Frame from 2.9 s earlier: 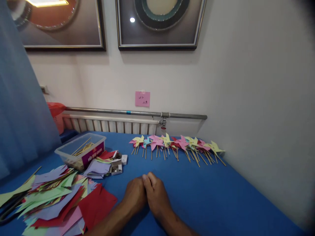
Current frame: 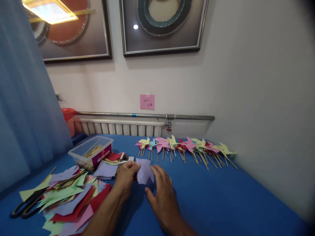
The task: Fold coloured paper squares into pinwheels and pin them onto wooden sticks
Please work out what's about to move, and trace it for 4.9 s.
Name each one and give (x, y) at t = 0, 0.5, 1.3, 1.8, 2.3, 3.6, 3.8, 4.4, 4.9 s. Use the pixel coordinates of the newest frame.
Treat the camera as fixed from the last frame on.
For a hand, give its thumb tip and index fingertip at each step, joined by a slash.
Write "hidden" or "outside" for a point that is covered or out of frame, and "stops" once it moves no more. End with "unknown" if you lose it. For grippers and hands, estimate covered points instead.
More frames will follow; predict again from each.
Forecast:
lavender paper square: (144, 171) (155, 177) (147, 175) (145, 173) (147, 175) (150, 179) (149, 180) (149, 179) (150, 177)
left hand: (143, 163)/(137, 169) (146, 163)/(142, 169) (146, 167)/(144, 168) (144, 167)/(144, 165) (147, 169)/(147, 166) (154, 175)/(153, 172) (154, 175)/(151, 172) (153, 174)/(150, 172) (151, 171)/(149, 172)
right hand: (151, 187)/(150, 167) (158, 170)/(154, 172) (152, 175)/(155, 180) (156, 170)/(154, 180) (156, 171)/(152, 168) (153, 174)/(155, 176) stops

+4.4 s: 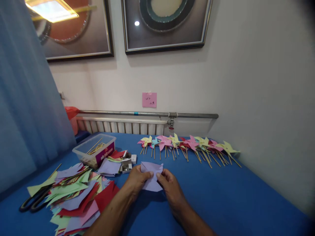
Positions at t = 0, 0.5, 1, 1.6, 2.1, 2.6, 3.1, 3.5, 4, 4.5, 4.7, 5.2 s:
lavender paper square: (152, 176) (154, 175) (157, 175) (159, 174) (163, 170) (164, 170) (162, 171) (160, 171) stops
left hand: (156, 172)/(153, 170) (154, 168)/(152, 170) (155, 172)/(151, 174) (154, 169)/(151, 170) (149, 172)/(154, 169) (153, 180)/(160, 174) (155, 178)/(160, 176) (156, 178)/(160, 177) (153, 175)/(154, 180) (151, 176)/(153, 180) (148, 170)/(150, 172) (149, 169)/(151, 170)
right hand: (156, 171)/(155, 174) (157, 170)/(156, 174) (158, 170)/(159, 170) (160, 170)/(159, 168) (164, 167)/(164, 165) (165, 167)/(164, 165) (162, 169)/(161, 166) (160, 170)/(158, 168) (157, 172)/(156, 171) (155, 173)/(156, 172) (158, 172)/(159, 170) (159, 172)/(159, 170)

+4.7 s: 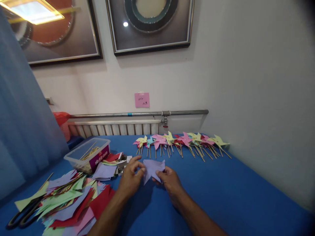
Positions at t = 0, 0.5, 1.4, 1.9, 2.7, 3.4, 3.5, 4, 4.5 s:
left hand: (143, 170)/(145, 171) (145, 168)/(146, 169) (148, 171)/(154, 173) (148, 172)/(155, 173) (149, 173)/(155, 173) (150, 170)/(147, 176) (152, 172)/(148, 177) (149, 174)/(146, 178) (150, 175)/(147, 178)
right hand: (153, 170)/(154, 168) (154, 170)/(155, 168) (154, 168)/(153, 172) (154, 168)/(152, 169) (154, 168)/(152, 170) (153, 170)/(153, 169) (152, 171)/(152, 171) (152, 170)/(152, 174) (152, 173)/(153, 174)

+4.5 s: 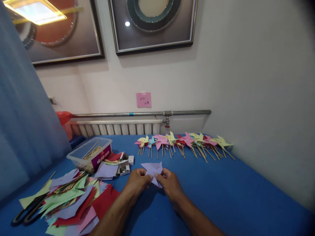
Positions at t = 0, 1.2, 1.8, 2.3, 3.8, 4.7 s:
lavender paper square: (153, 173) (154, 173) (153, 173) (153, 172) (153, 177) (153, 183)
left hand: (152, 175)/(149, 179) (151, 171)/(148, 177) (154, 171)/(149, 178) (153, 172)/(149, 178) (150, 170)/(148, 167) (146, 178)/(154, 181)
right hand: (154, 173)/(155, 174) (154, 172)/(154, 174) (154, 171)/(154, 174) (153, 172)/(153, 175) (153, 176)/(150, 176) (151, 180)/(150, 182)

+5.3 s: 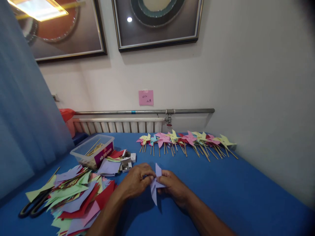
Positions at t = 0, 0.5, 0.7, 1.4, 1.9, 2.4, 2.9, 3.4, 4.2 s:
lavender paper square: (156, 182) (156, 181) (156, 182) (154, 178) (157, 175) (159, 170) (157, 172) stops
left hand: (152, 177)/(158, 181) (152, 177)/(158, 181) (152, 177)/(157, 179) (155, 173)/(152, 166) (153, 172)/(157, 169) (121, 157)/(123, 160) (125, 164)/(125, 167) (125, 171)/(127, 174) (125, 161)/(126, 164)
right hand: (154, 179)/(154, 180) (153, 175)/(153, 179) (153, 178)/(152, 178) (153, 175)/(150, 174) (155, 172)/(152, 171) (159, 167)/(158, 168) (157, 171)/(155, 171) stops

